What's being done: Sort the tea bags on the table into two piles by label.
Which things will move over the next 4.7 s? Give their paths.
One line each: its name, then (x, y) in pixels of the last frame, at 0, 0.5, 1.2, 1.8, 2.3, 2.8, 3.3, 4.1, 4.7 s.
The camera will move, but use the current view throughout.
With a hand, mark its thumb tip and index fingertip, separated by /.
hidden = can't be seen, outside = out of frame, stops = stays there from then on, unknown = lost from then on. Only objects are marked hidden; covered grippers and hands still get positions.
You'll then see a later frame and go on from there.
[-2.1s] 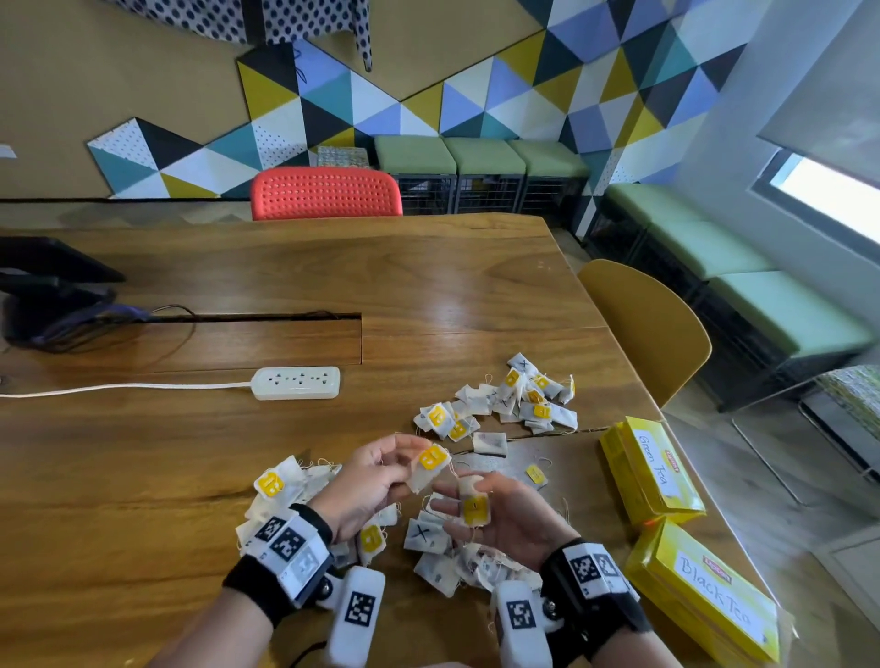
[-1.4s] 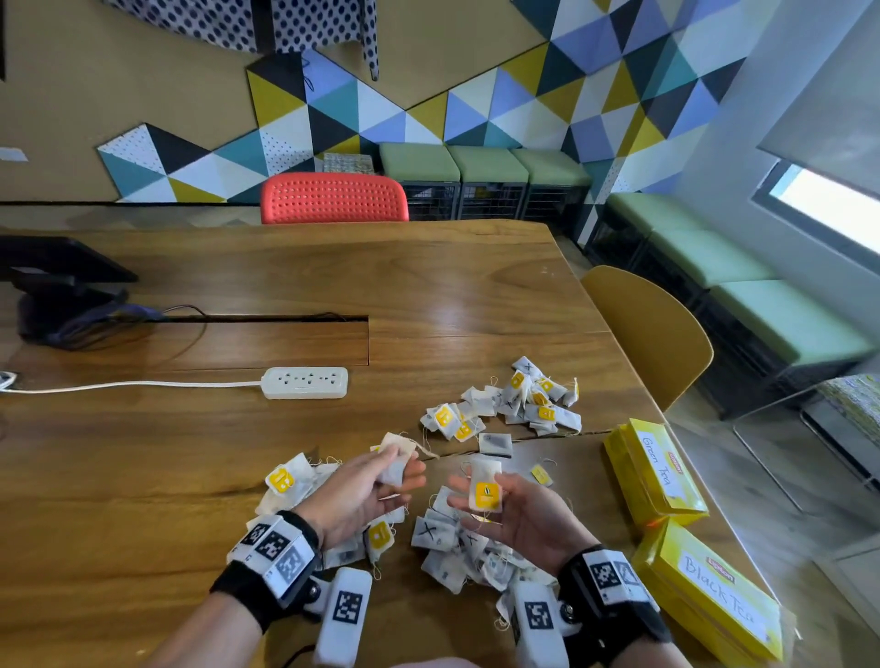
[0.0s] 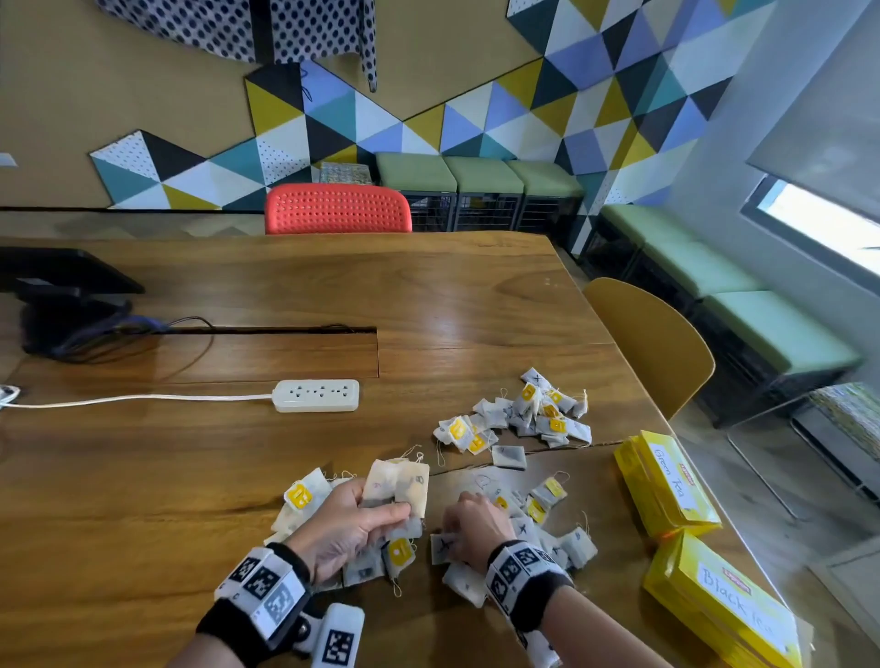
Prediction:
white tea bag with yellow tag: (381, 482) (387, 489) (381, 492) (319, 500) stops
white tea bag with yellow tag: (411, 486) (418, 493) (350, 538) (291, 576) (292, 573) (286, 592) (286, 594) stops
tea bag marked X: (444, 547) (447, 507) (528, 518) (528, 512) hidden hidden hidden hidden hidden
white tea bag with yellow tag: (509, 456) (509, 456) (509, 456) (509, 456) (508, 456) (509, 465) (371, 500) hidden hidden
white tea bag with yellow tag: (457, 431) (457, 431) (457, 431) (457, 431) (457, 431) (457, 431) (457, 431) (473, 433) (563, 500)
left hand: (411, 513)/(410, 491) (422, 511)/(416, 491) (383, 493)/(396, 492) (295, 540)/(305, 519) (283, 581)/(293, 562) (285, 622)/(290, 605) (283, 620)/(290, 605) (296, 603)/(304, 587) (466, 598)/(459, 551)
right hand: (451, 538)/(447, 524) (440, 516)/(448, 521) (519, 521)/(531, 522) (537, 507)/(522, 506) (519, 472)/(514, 453) (521, 464)/(518, 458) (382, 505)/(386, 503) (479, 433)/(467, 428) (549, 480)/(531, 479)

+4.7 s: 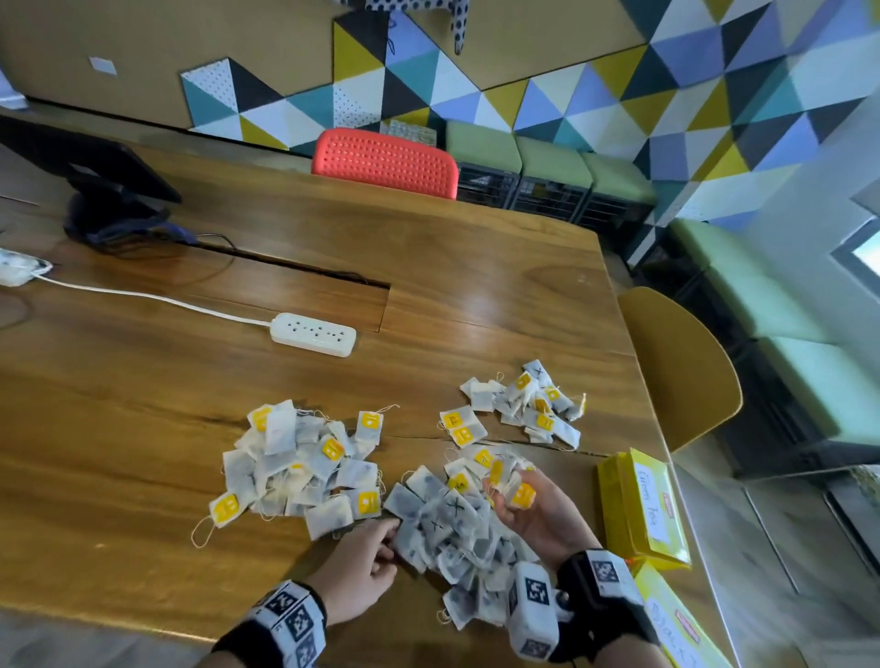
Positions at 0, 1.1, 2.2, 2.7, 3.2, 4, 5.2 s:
white tea bag with yellow tag: (520, 492) (491, 490) (457, 460) (444, 448) (386, 496) (367, 501) (367, 501)
white tea bag with yellow tag: (498, 471) (449, 475) (394, 446) (393, 431) (315, 401) (327, 414) hidden
white tea bag with string: hidden hidden hidden hidden hidden (478, 479) (463, 510)
left hand: (397, 559)/(405, 514) (464, 486)/(475, 471) (417, 448)/(412, 454) (406, 439)/(414, 436) (321, 388)/(336, 400) (332, 403)/(347, 415) (325, 448)/(336, 434)
right hand: (511, 469)/(495, 465) (501, 493)/(488, 477) (461, 462)/(461, 461) (447, 461)/(455, 461) (388, 491)/(392, 487) (510, 433)/(448, 425) (465, 493)/(463, 492)

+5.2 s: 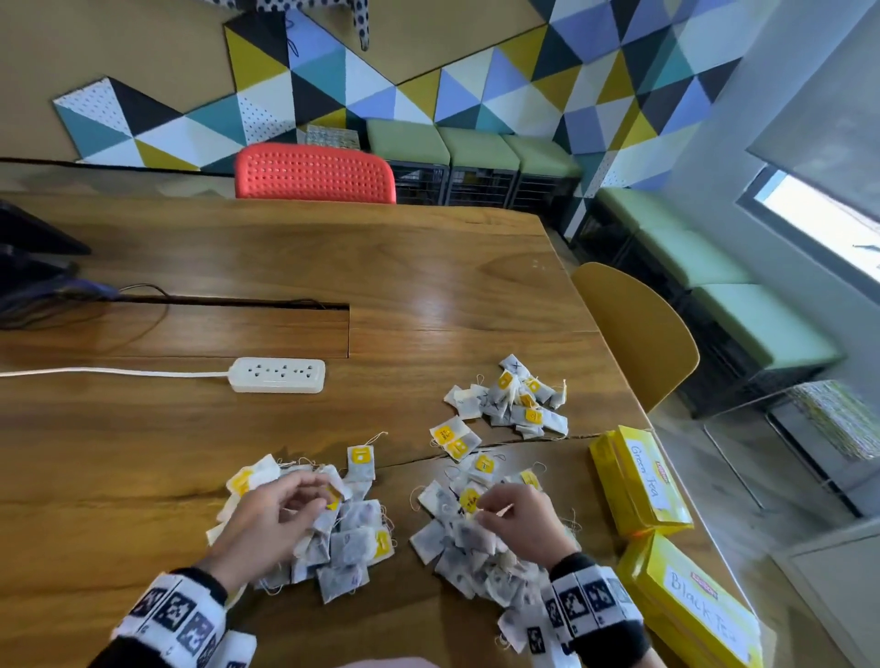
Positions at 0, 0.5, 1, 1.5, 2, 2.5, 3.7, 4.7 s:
bunch of tea bags: (513, 390) (507, 390) (509, 377) (549, 357) (429, 492) (400, 512) (368, 514) (286, 499)
white tea bag with yellow tag: hidden hidden hidden hidden hidden hidden (477, 501) (348, 509)
left hand: (324, 503)/(333, 484) (181, 524)/(181, 509) (186, 533)/(184, 516) (193, 484)/(195, 459) (413, 522)/(409, 441) (413, 507)/(422, 477) (391, 508)/(396, 491) (309, 485)/(307, 460)
right hand: (478, 512)/(476, 511) (491, 406)/(505, 370) (506, 388)/(507, 379) (545, 359)/(546, 354) (418, 490)/(416, 475) (410, 500)/(394, 500) (478, 461)/(468, 485) (368, 497)/(374, 477)

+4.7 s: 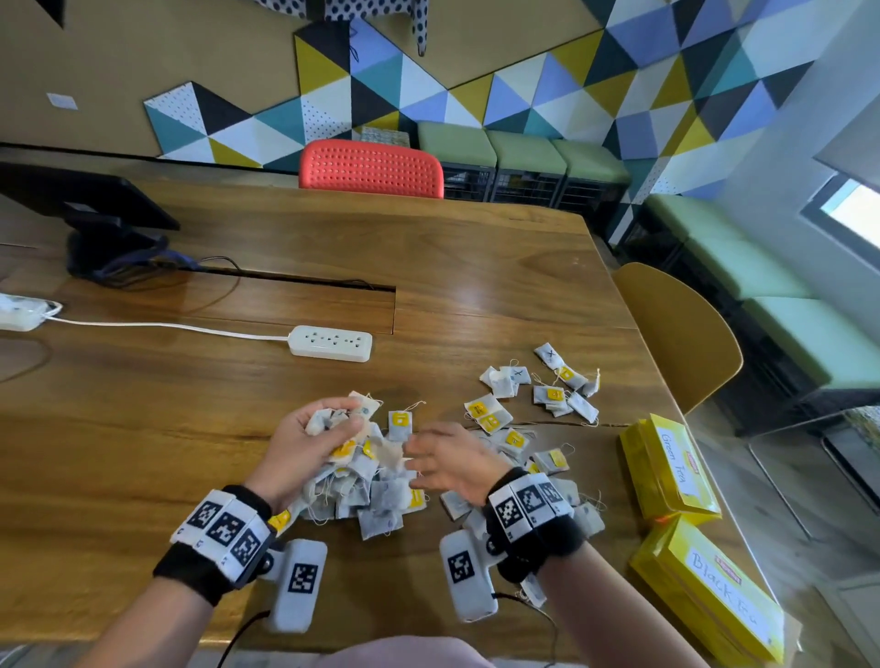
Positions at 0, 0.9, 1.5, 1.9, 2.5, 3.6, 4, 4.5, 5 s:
bunch of tea bags: (344, 427) (403, 455) (443, 460) (441, 460) (412, 453) (380, 408) (404, 422) (413, 430) (390, 430)
white tea bag with yellow tag: hidden hidden (475, 467) (510, 463) (559, 483) hidden hidden hidden hidden
white tea bag with yellow tag: hidden hidden hidden hidden hidden (383, 391) (412, 401) (428, 413) (460, 403)
left hand: (360, 424)/(360, 404) (423, 458)/(427, 439) (484, 455)/(483, 445) (458, 472)/(472, 451) (413, 475)/(447, 441) (372, 397)/(397, 379) (411, 423)/(422, 404) (433, 407)/(440, 414) (397, 397)/(414, 406)
right hand: (409, 444)/(414, 431) (521, 469)/(514, 466) (469, 472)/(467, 464) (527, 463)/(518, 462) (571, 428)/(527, 434) (410, 413)/(401, 396) (428, 411)/(428, 406) (432, 432)/(436, 429) (469, 400)/(461, 403)

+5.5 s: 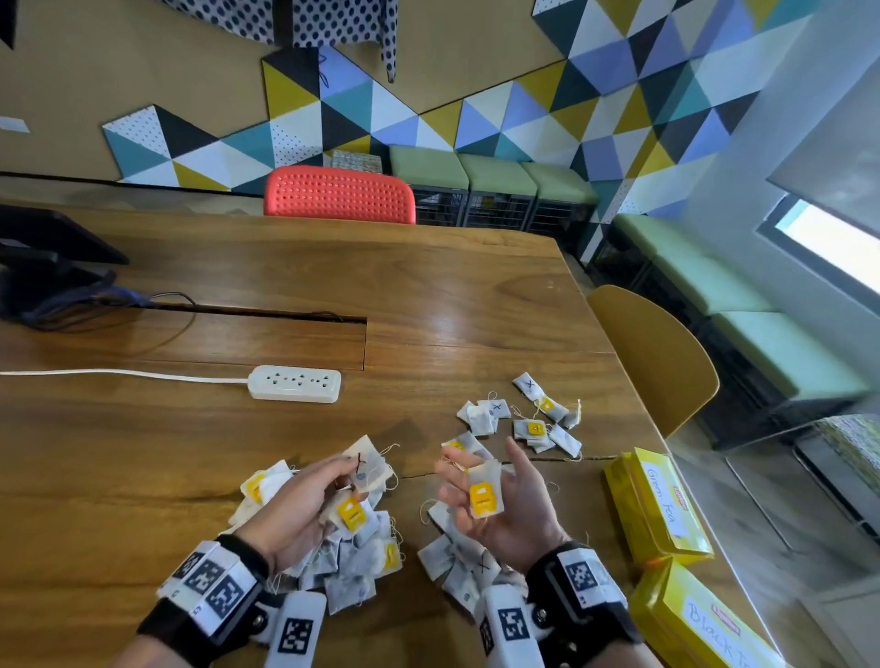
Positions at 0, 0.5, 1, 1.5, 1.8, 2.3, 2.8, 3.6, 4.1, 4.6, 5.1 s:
bunch of tea bags: (357, 485) (360, 488) (363, 483) (358, 512) (389, 504) hidden hidden hidden hidden hidden hidden
white tea bag with yellow tag: (484, 490) (521, 523) hidden hidden hidden hidden hidden hidden hidden hidden hidden
tea bag marked X: (366, 461) (367, 463) (376, 466) (450, 502) (471, 502) hidden hidden hidden hidden hidden hidden
white tea bag with yellow tag: hidden hidden hidden hidden hidden (458, 514) (425, 556) (425, 556) (425, 556) (416, 551) (432, 556)
white tea bag with yellow tag: hidden hidden hidden hidden hidden hidden hidden (425, 506) (427, 480) (339, 492) (339, 492)
left hand: (357, 459)/(371, 458) (358, 461)/(364, 475) (357, 447)/(373, 466) (349, 506)/(382, 482) (380, 513)/(404, 489) (391, 498)/(407, 499) (261, 475)/(274, 461) (179, 551)/(185, 532) (178, 552)/(186, 537) stops
right hand: (498, 436)/(441, 454) (534, 523)/(515, 504) (408, 506)/(399, 496) (463, 506)/(459, 512) (476, 530)/(479, 496) (469, 502)/(472, 525) (511, 520)/(509, 511) (415, 527)/(416, 520) (442, 440)/(377, 481) (407, 540)/(401, 534) (450, 493)/(448, 482)

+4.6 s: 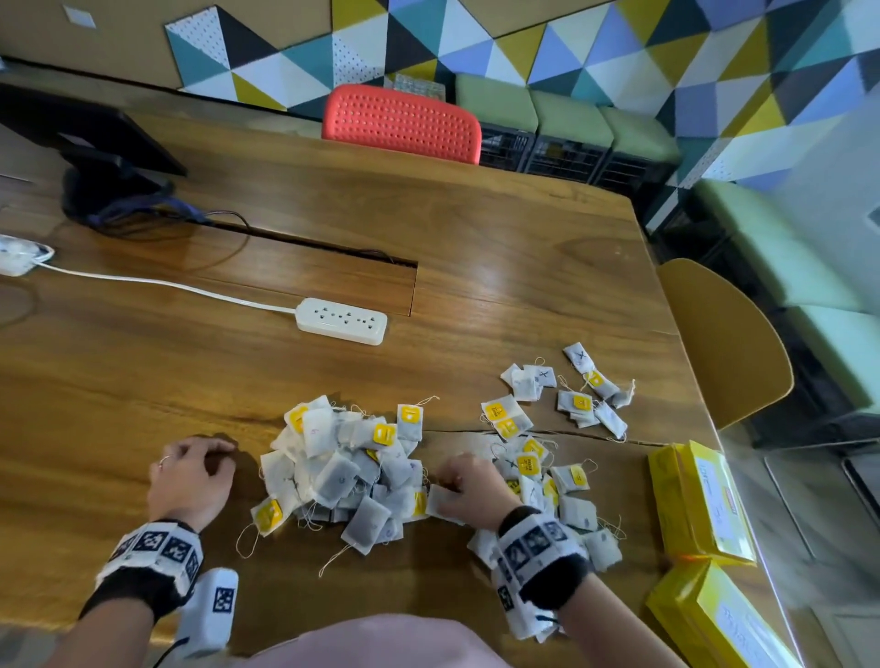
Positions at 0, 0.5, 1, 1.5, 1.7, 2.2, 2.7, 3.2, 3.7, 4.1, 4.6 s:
small bunch of tea bags: (516, 399) (516, 399) (508, 396) (519, 361) (514, 369) (455, 427) (457, 453) (457, 455) (480, 455) (485, 460) (483, 464)
left hand: (225, 466)/(231, 454) (225, 465)/(232, 455) (228, 464)/(231, 457) (226, 464)/(232, 457) (227, 464)/(232, 455) (410, 433)/(410, 399) (434, 461)/(441, 448) (440, 469)/(450, 462) (435, 444)/(438, 427) (420, 426)/(424, 424) (424, 426)/(426, 435)
right hand: (439, 493)/(434, 486) (487, 455)/(486, 443) (507, 430)/(492, 373) (516, 359)/(522, 354) (512, 361)/(509, 362) (455, 422)/(444, 415) (451, 434)/(424, 432) (447, 445)/(424, 445) (464, 444)/(451, 444) (465, 456)/(446, 459) (472, 453)/(458, 449)

